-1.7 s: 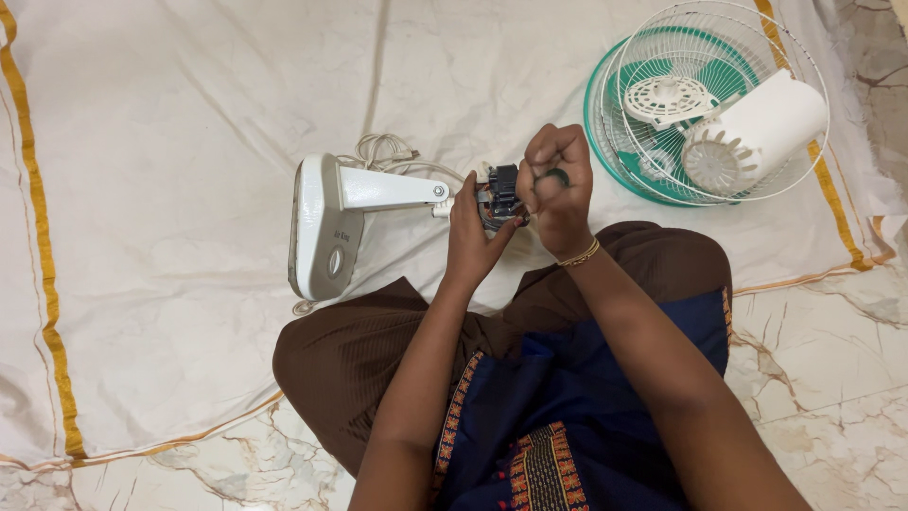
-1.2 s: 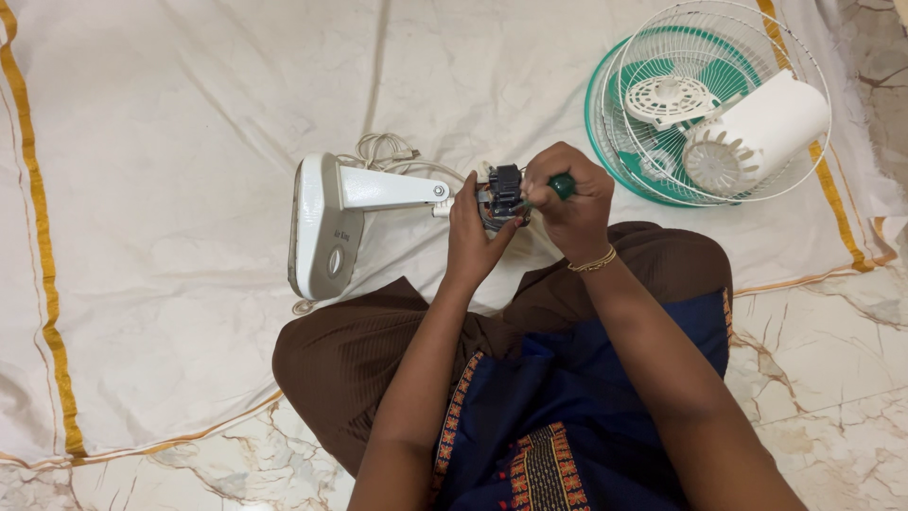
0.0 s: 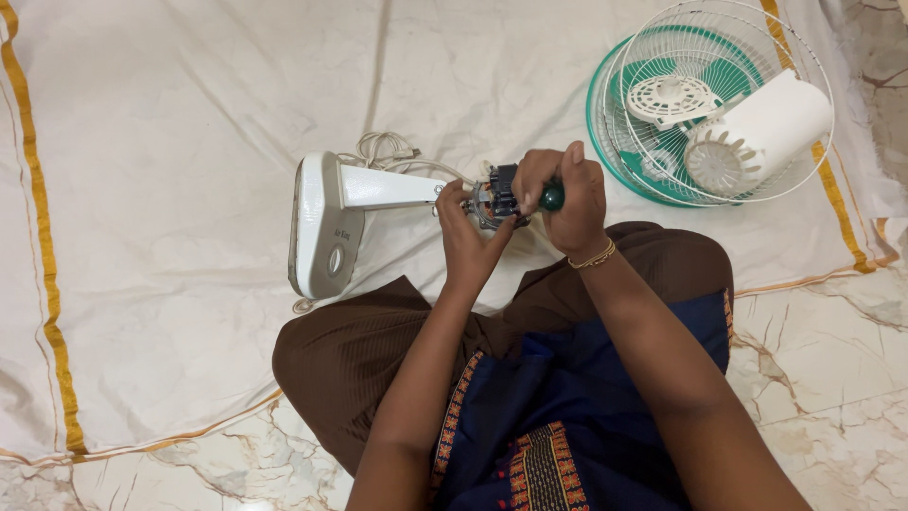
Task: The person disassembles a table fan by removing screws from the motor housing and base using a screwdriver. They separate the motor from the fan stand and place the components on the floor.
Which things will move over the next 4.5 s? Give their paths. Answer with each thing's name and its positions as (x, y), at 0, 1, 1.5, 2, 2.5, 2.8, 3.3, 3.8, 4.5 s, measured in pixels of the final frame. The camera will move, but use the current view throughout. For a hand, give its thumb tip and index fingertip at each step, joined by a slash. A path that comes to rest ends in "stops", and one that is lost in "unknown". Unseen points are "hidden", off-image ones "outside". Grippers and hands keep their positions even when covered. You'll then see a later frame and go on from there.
green-handled screwdriver: (548, 199) (549, 196) (554, 196) (531, 190) (526, 201) (524, 193) (513, 198) (524, 191) (547, 205)
left hand: (512, 218)/(469, 189) (510, 224)/(491, 210) (514, 229)/(479, 201) (513, 230)/(480, 201) (513, 229)/(482, 203) (512, 229)/(485, 205) (514, 229)/(490, 207) (514, 229)/(498, 211) (515, 232)/(507, 223)
right hand: (583, 139)/(536, 199) (547, 184)/(558, 176) (537, 205)/(568, 182) (527, 208)/(538, 190) (537, 210)/(525, 192) (527, 196)/(520, 176) (506, 197)/(522, 189) (531, 182)/(533, 170) (564, 194)/(575, 182)

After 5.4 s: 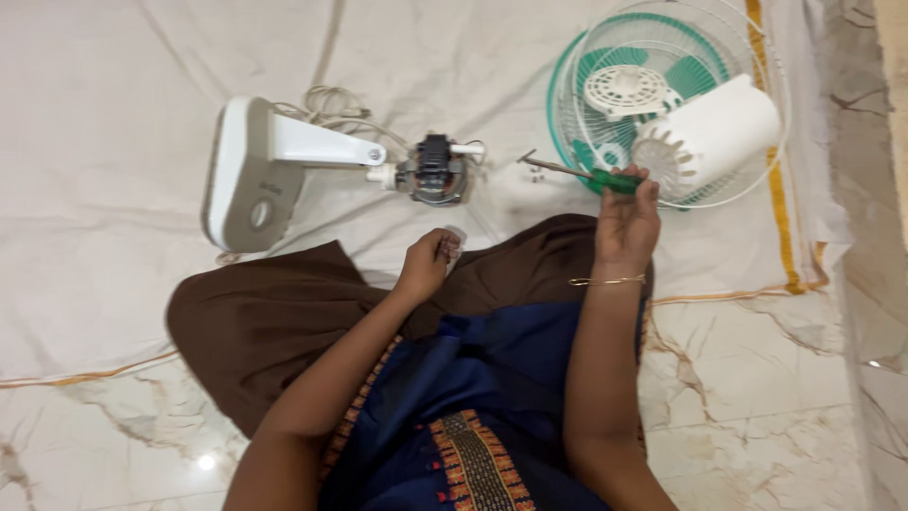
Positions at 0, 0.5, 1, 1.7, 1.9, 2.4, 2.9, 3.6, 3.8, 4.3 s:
green-handled screwdriver: (593, 176) (589, 178) (588, 171) (585, 179) (585, 187) (596, 203) (550, 229) (429, 184) (414, 176) (400, 173)
small metal screw: hidden hidden (509, 185) (474, 175) (479, 167) (492, 148) (492, 148) hidden hidden hidden
left hand: (444, 249)/(455, 242) (498, 190)/(506, 175) (499, 195)/(497, 175) (500, 180)/(499, 176) (499, 165)/(496, 165) (515, 221)/(508, 194) (418, 218)/(412, 209) (415, 198)/(404, 177) (420, 198)/(403, 177) (426, 196)/(408, 178)
right hand: (649, 180)/(651, 178) (648, 178)/(654, 175) (645, 173)/(648, 171) (641, 179)/(646, 178) (639, 188)/(644, 185) (658, 183)/(651, 177) (655, 211)/(630, 217) (509, 169)/(493, 190) (473, 147)/(463, 172) (433, 142)/(437, 171)

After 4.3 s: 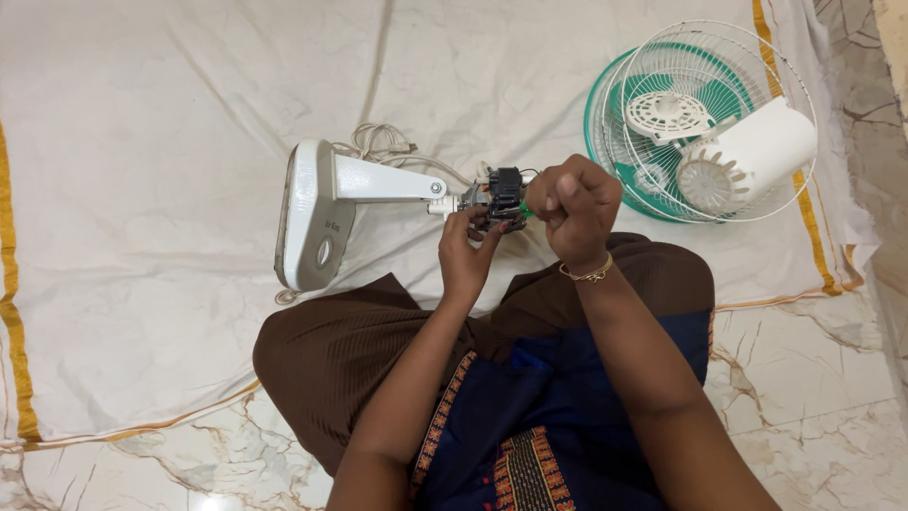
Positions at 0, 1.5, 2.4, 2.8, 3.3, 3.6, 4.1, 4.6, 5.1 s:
green-handled screwdriver: (526, 209) hidden (520, 206) (519, 209) (518, 213) (517, 216) (542, 190) (530, 196) (514, 192)
right hand: (569, 178)/(560, 204) (502, 179)/(510, 210) (511, 227)/(539, 193) (512, 234)/(521, 206) (549, 217)/(538, 210) (527, 231)/(517, 207) (548, 182)/(563, 154) (538, 179)/(541, 165) (534, 182)/(510, 170)

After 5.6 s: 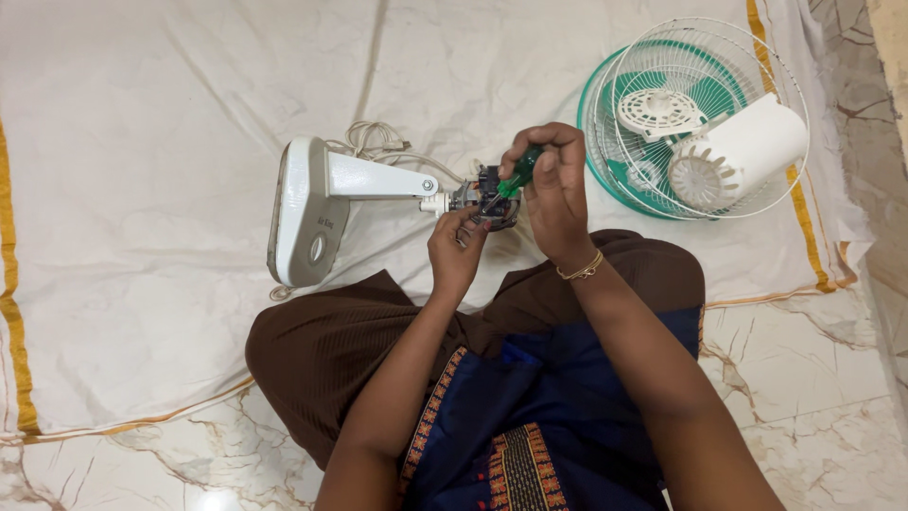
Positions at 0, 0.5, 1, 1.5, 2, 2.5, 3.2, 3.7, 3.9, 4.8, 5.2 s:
green-handled screwdriver: (511, 183) (531, 194) (519, 202) (531, 202) (524, 207) (525, 190) (522, 200) (515, 195) (512, 198) (517, 203) (510, 205)
right hand: (549, 156)/(534, 141) (569, 163)/(519, 161) (508, 215)/(527, 196) (586, 179)/(564, 173) (548, 203)/(562, 184) (581, 166)/(558, 152) (494, 198)/(516, 179) (497, 206)/(521, 179) (519, 205)/(512, 182) (505, 213)/(534, 189) (506, 218)/(511, 189)

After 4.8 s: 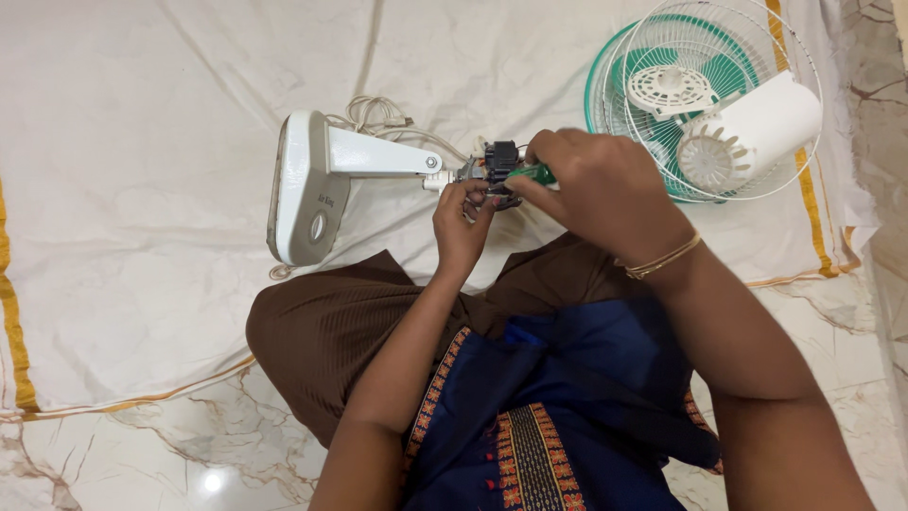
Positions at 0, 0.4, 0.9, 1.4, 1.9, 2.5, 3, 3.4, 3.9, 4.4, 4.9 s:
green-handled screwdriver: (525, 175) (518, 176) (511, 179) (526, 163) (524, 168) (522, 176) (507, 173) (510, 153) (530, 150) (637, 169) (627, 218)
left hand: (495, 199)/(485, 185) (494, 200)/(488, 183) (495, 197)/(486, 183) (495, 197)/(486, 182) (490, 199)/(485, 180) (495, 195)/(487, 181) (495, 195)/(487, 182) (496, 196)/(488, 184) (497, 195)/(489, 185) (496, 195)/(488, 184) (549, 251)/(552, 241)
right hand: (512, 185)/(542, 160) (514, 190)/(520, 158) (549, 191)/(524, 181) (519, 176)/(554, 156) (530, 215)/(499, 209) (539, 187)/(528, 166) (511, 187)/(509, 147) (528, 146)/(518, 107) (547, 148)/(519, 126) (753, 162)/(704, 141) (710, 196)/(674, 185)

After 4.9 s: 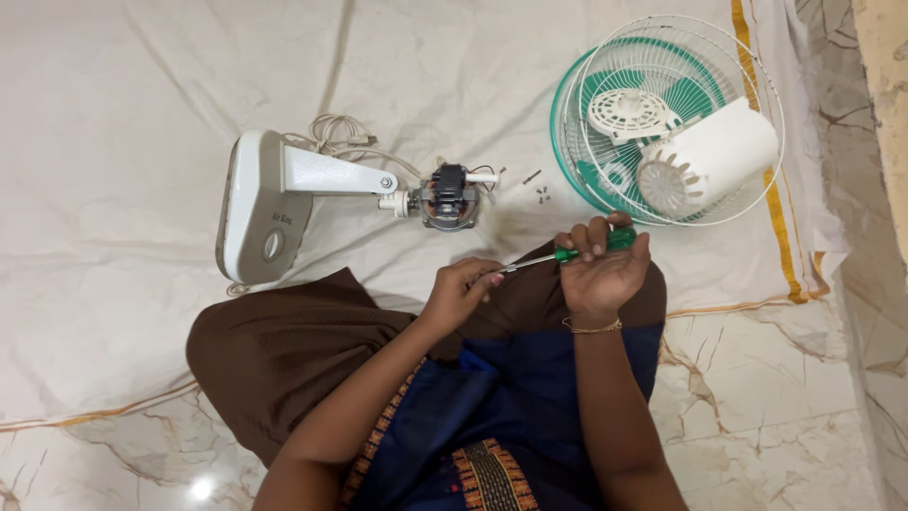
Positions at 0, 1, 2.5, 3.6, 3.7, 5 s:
green-handled screwdriver: (566, 253) (618, 221) (445, 266) stops
small metal clip: hidden hidden hidden (437, 221) (438, 221) (495, 166)
left hand: (498, 277)/(502, 267) (512, 206)/(484, 179) (417, 233)/(413, 217) (427, 233)/(419, 211) (428, 232)/(419, 212) (435, 235)/(423, 213)
right hand: (649, 234)/(614, 221) (706, 208)/(679, 200) (441, 255)/(444, 243) (436, 226)/(442, 216) (435, 227)/(442, 218) (506, 192)/(506, 185)

